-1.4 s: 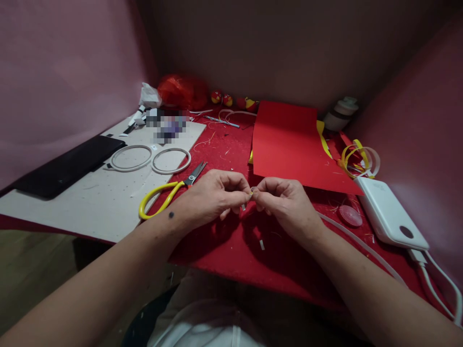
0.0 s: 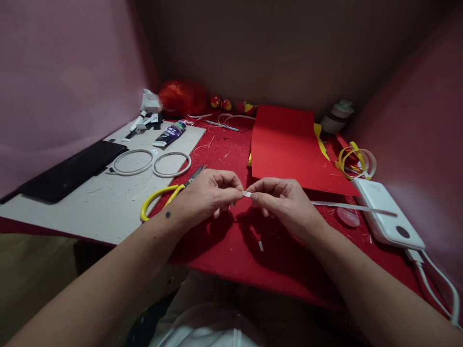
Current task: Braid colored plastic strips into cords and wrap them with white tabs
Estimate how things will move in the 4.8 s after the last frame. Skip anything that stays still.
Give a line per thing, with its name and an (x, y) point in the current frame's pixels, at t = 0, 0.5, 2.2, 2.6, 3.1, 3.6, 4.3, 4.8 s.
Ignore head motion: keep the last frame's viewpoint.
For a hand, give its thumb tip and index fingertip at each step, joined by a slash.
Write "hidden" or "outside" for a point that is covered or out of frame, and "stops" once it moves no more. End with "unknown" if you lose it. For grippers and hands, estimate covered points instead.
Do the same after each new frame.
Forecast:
long white plastic strip: (329, 204) (330, 201) hidden (314, 197) (336, 204) (330, 206) (395, 260) (414, 273)
yellow and white ribbed strip: (363, 156) (363, 156) (435, 135) (405, 72) (266, 129) (243, 155) (248, 162) (287, 155)
left hand: (241, 195)/(241, 198) (247, 196)/(242, 199) (408, 107)/(401, 112) (342, 74)/(340, 79) (247, 137)/(245, 138) (237, 145)/(233, 146) (226, 145)/(229, 144) (255, 186)/(253, 172)

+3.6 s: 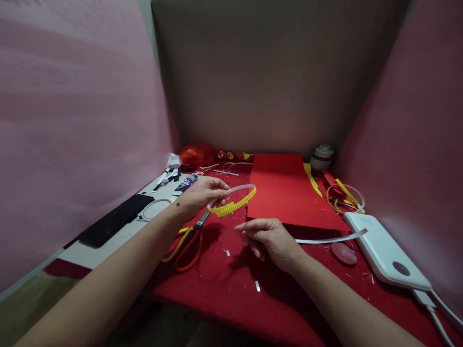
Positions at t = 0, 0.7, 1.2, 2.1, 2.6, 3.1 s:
long white plastic strip: (311, 242) (364, 292) (380, 304) (338, 268) (341, 277) (343, 282)
yellow and white ribbed strip: (233, 204) (239, 208) (264, 202) (237, 195) (227, 199) (243, 214)
left hand: (233, 194)/(230, 195) (225, 194)/(228, 192) (247, 226)/(246, 214) (230, 208)/(229, 208) (227, 209)/(228, 209) (242, 238)/(246, 218)
right hand: (247, 233)/(235, 227) (243, 226)/(238, 232) (247, 223)/(246, 231) (255, 218)/(246, 220) (245, 228)/(238, 228) (242, 229)/(238, 230)

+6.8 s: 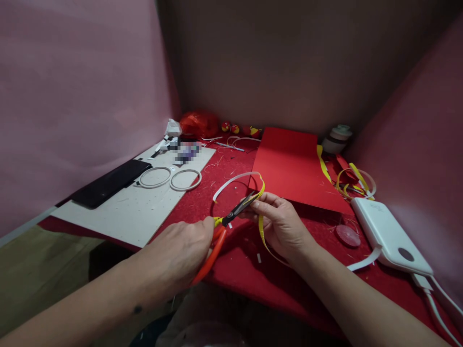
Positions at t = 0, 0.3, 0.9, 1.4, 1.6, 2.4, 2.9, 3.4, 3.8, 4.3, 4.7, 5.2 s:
long white plastic strip: (354, 266) (355, 267) (354, 266) (346, 256) (348, 254) (352, 262) (358, 275) (367, 282) (369, 275) (365, 272) (362, 271) (356, 269)
yellow and white ribbed strip: (259, 180) (260, 179) (258, 179) (253, 179) (251, 177) (219, 190) (222, 196) (199, 184) (217, 175) (243, 178) (251, 178) (258, 184)
yellow and orange handled scissors: (221, 226) (219, 225) (192, 204) (185, 207) stops
left hand: (205, 254)/(208, 247) (200, 248)/(204, 246) (187, 207)/(176, 215) (239, 208)/(252, 214) (239, 211)/(247, 218) (224, 192)/(220, 198) (229, 200)/(235, 197) (230, 207)/(233, 210) (222, 201)/(227, 201) (224, 208)/(231, 206) (226, 222)/(236, 227) (229, 222)/(237, 206)
right hand: (251, 202)/(250, 199) (252, 201)/(251, 200) (251, 204)/(252, 206) (247, 213)/(248, 216) (246, 218)/(247, 218) (249, 226)/(237, 189) (255, 208)/(246, 184) (247, 215)/(242, 195) (246, 208)/(248, 212) (243, 216)/(247, 222) (240, 223)/(241, 228) (235, 226)/(241, 233)

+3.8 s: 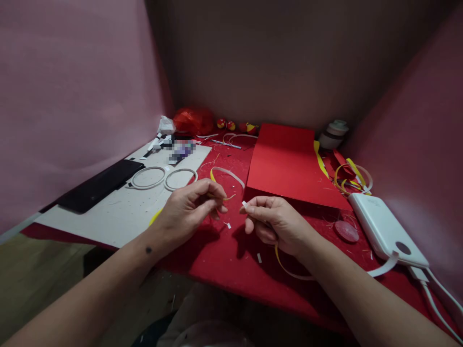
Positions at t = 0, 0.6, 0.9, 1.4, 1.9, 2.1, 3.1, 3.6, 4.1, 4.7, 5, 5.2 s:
long white plastic strip: (373, 274) (368, 271) (365, 270) (359, 267) (356, 268) (355, 269) (352, 270) (350, 268) (349, 269) (344, 266) stops
yellow and white ribbed strip: (213, 174) (241, 176) (249, 177) (256, 183) (250, 180) (252, 180) (254, 186) stops
left hand: (219, 202)/(224, 202) (221, 208)/(229, 206) (224, 223)/(235, 228) (227, 223)/(236, 206) (228, 218)/(234, 208) (229, 219)/(235, 209) (232, 221)/(237, 213) (235, 221)/(240, 211) (236, 220)/(239, 209) stops
right hand: (244, 208)/(247, 212) (242, 216)/(246, 222) (239, 224)/(240, 229) (234, 226)/(240, 234) (236, 225)/(238, 231) (237, 225)/(237, 231) (239, 226)/(236, 230) (238, 225)/(238, 232) stops

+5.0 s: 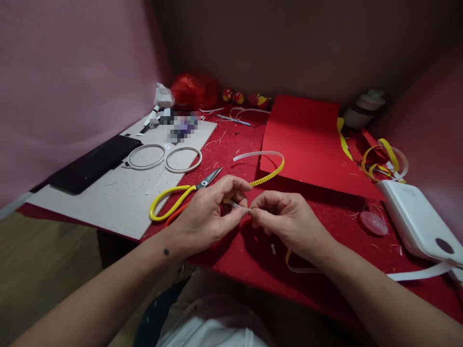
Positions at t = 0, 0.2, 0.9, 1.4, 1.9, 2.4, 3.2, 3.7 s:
long white plastic strip: (396, 277) (396, 277) (399, 279) (422, 283) (436, 280) (280, 194) (369, 252) (415, 272)
yellow and white ribbed strip: (273, 173) (273, 171) (271, 171) (267, 166) (267, 165) (260, 163) (243, 164) (238, 181)
left hand: (248, 210)/(251, 192) (248, 209)/(251, 191) (246, 206)/(247, 213) (240, 206)/(247, 203) (240, 203)/(244, 204) (234, 195)/(237, 197) (226, 205)/(237, 202) (237, 188)/(232, 181)
right hand: (251, 213)/(254, 220) (254, 213)/(255, 220) (254, 211)/(254, 212) (258, 204)/(260, 204) (265, 211)/(258, 201) (299, 197)/(294, 182) (264, 212)/(264, 213) (278, 227)/(276, 228)

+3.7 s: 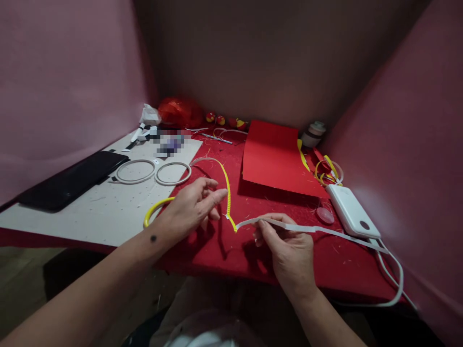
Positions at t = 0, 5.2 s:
long white plastic strip: (336, 233) (346, 237)
yellow and white ribbed strip: (228, 188) (225, 266)
yellow and orange handled scissors: (161, 205) (212, 198)
left hand: (227, 193)/(222, 189) (216, 202)/(212, 201)
right hand: (260, 220)/(258, 222) (283, 228)/(283, 228)

